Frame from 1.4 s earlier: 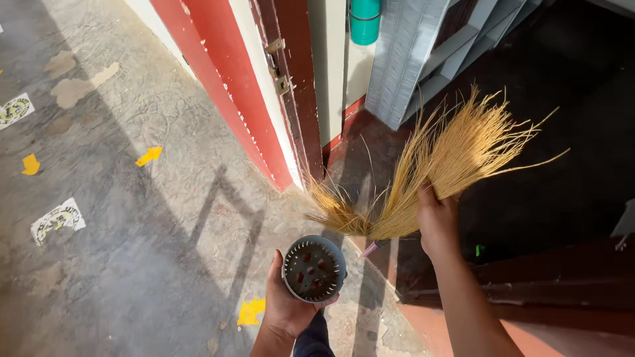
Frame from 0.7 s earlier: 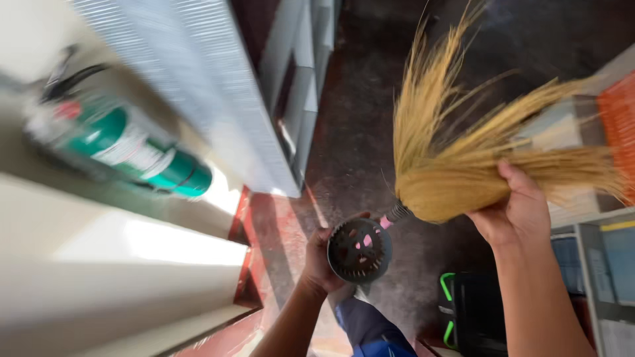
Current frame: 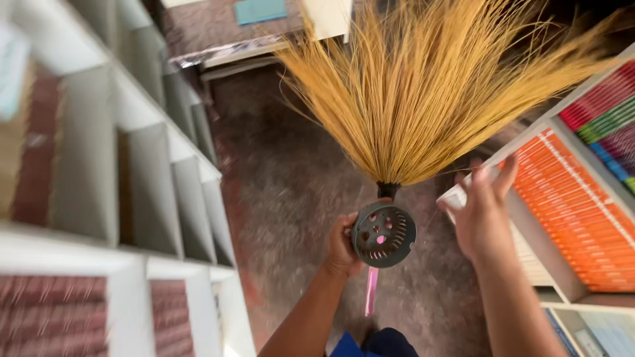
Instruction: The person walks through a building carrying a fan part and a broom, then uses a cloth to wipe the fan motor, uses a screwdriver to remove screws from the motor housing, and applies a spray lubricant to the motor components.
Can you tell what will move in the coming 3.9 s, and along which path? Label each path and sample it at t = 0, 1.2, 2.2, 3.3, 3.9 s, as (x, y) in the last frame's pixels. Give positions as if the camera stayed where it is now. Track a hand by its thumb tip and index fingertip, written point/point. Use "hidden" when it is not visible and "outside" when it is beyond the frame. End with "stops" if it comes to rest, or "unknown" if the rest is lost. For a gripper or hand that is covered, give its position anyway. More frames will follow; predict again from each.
straw broom with pink handle: (392, 134) outside outside outside outside
round gray vented motor cover: (383, 235) outside outside outside outside
left hand: (357, 217)/(391, 206) outside outside outside outside
right hand: (481, 173)/(494, 151) outside outside outside outside

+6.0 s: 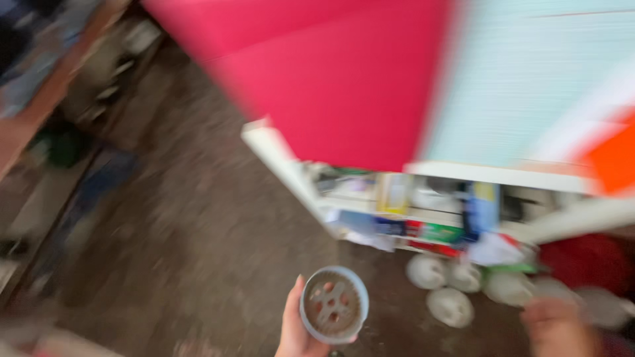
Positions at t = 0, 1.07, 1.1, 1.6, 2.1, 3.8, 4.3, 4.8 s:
round gray vented motor cover: (333, 304) (153, 38) (156, 30) outside outside outside outside outside
left hand: (297, 282)/(330, 286) (228, 173)/(232, 176) unknown
right hand: (547, 305)/(537, 300) (153, 13)/(147, 34) (155, 3)/(150, 24) outside outside outside outside outside

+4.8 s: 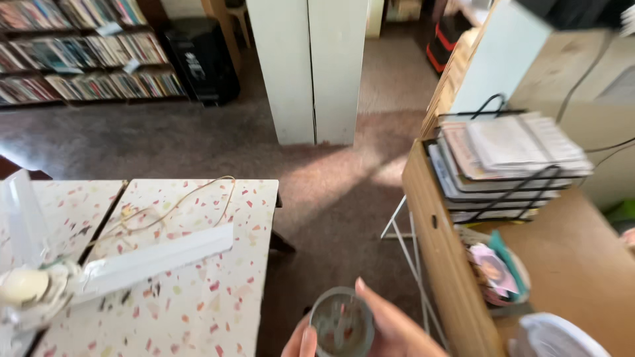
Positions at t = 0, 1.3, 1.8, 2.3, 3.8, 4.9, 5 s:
round gray vented motor cover: (341, 323) outside outside (509, 14) stops
pale green cloth: hidden (544, 22) (544, 22) (544, 22) (561, 19) (502, 5) (496, 6)
right hand: (359, 281)/(329, 322) outside outside/(495, 6) (503, 35)/(500, 43) (555, 19)/(554, 18) (499, 3)/(502, 1) (498, 3)/(497, 3)

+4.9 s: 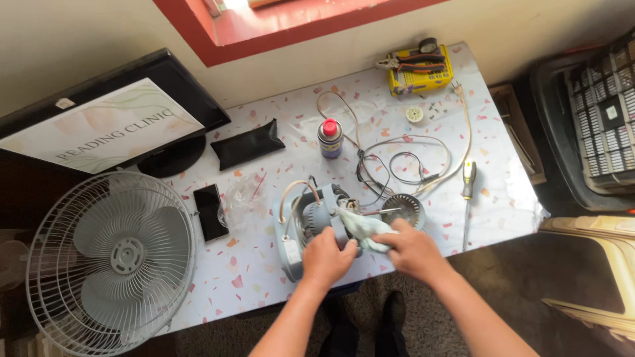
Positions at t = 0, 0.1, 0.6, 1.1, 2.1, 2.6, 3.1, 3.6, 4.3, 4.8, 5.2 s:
gray fan motor assembly: (316, 226) (317, 221) (312, 246) (306, 234) (293, 248) (282, 254) (262, 266) (279, 276) (281, 273) stops
pale green cloth: (365, 229) (400, 256) (320, 215) (344, 238) (375, 246) (356, 243) (335, 220) stops
yellow and black screwdriver: (467, 196) (467, 196) (467, 196) (467, 196) (467, 196) (467, 196) (467, 196) (503, 191) (370, 230) (355, 226) (325, 248)
left hand: (354, 243)/(337, 245) (341, 238)/(324, 242) (310, 254)/(295, 259) (303, 244)/(299, 250) (284, 275)/(273, 281) (267, 291)/(262, 291) (232, 283)/(244, 293) (252, 301)/(268, 307) (247, 281)/(271, 269) (253, 281)/(268, 272) (256, 278)/(271, 269)
right hand: (392, 248)/(376, 236) (425, 262)/(399, 258) (358, 233)/(323, 213) (348, 255)/(348, 258) (400, 261)/(379, 257) (374, 257)/(371, 231) (477, 220)/(474, 212) (496, 200)/(496, 186) (380, 221)/(384, 218) (342, 232)/(340, 228) (325, 245)/(325, 241)

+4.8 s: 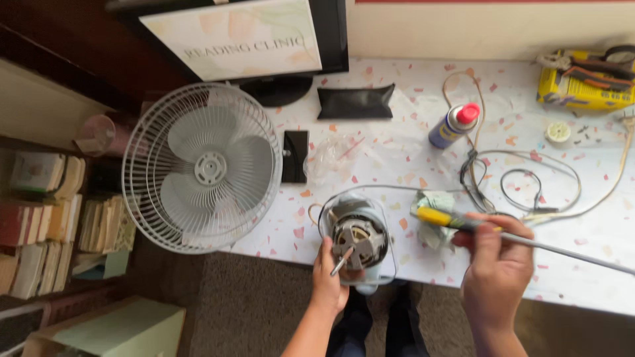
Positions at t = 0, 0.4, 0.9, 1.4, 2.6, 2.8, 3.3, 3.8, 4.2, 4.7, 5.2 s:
gray fan motor assembly: (357, 240) (358, 242) (364, 242) (389, 231) (396, 226) (397, 227) (402, 231) (410, 234) (406, 235) (409, 229) (404, 227)
yellow and black screwdriver: (496, 234) (444, 243) (453, 245) (450, 268) (451, 253) (451, 258) (463, 248) (477, 262) (469, 258) (464, 273) (449, 248)
left hand: (325, 241)/(338, 237) (330, 239)/(344, 236) (335, 243)/(347, 236) (373, 246)/(360, 231) (388, 242)/(372, 225) (384, 239)/(367, 226) (422, 240)/(387, 219) (436, 245)/(402, 223) (433, 240)/(400, 220) (427, 234)/(397, 213) (406, 224)/(383, 206)
right hand: (461, 232)/(459, 227) (433, 238)/(433, 234) (431, 242)/(431, 236) (416, 274)/(425, 249) (434, 241)/(443, 247) (440, 244)/(434, 249) (460, 247)/(481, 264) (482, 267)/(497, 288) (475, 263)/(489, 275) (466, 256)/(480, 270) (444, 258)/(463, 266)

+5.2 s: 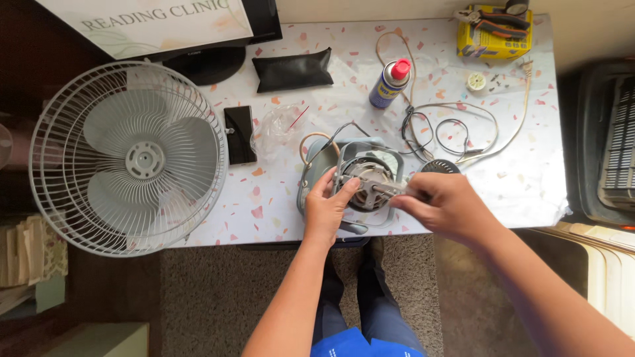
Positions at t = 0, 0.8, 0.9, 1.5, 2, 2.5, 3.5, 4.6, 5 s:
gray fan motor assembly: (355, 183) (343, 181) (344, 182) (370, 177) (343, 175) (347, 163) (353, 140) (359, 131) (370, 125)
yellow and black screwdriver: (397, 190) (476, 174) stops
left hand: (357, 180)/(334, 168) (323, 182)/(315, 172) (317, 185)/(313, 176) (383, 223)/(368, 187) (333, 209)/(308, 194) (350, 191)/(315, 177) (351, 156)/(330, 179) (364, 139)/(339, 164) (381, 127)/(366, 144)
right hand: (394, 201)/(411, 204) (441, 168)/(449, 160) (387, 202)/(391, 171) (431, 174)/(413, 166) (388, 213)/(392, 200) (391, 231)/(392, 220) (402, 193)/(424, 205) (410, 183)/(431, 194) (434, 161)/(434, 185)

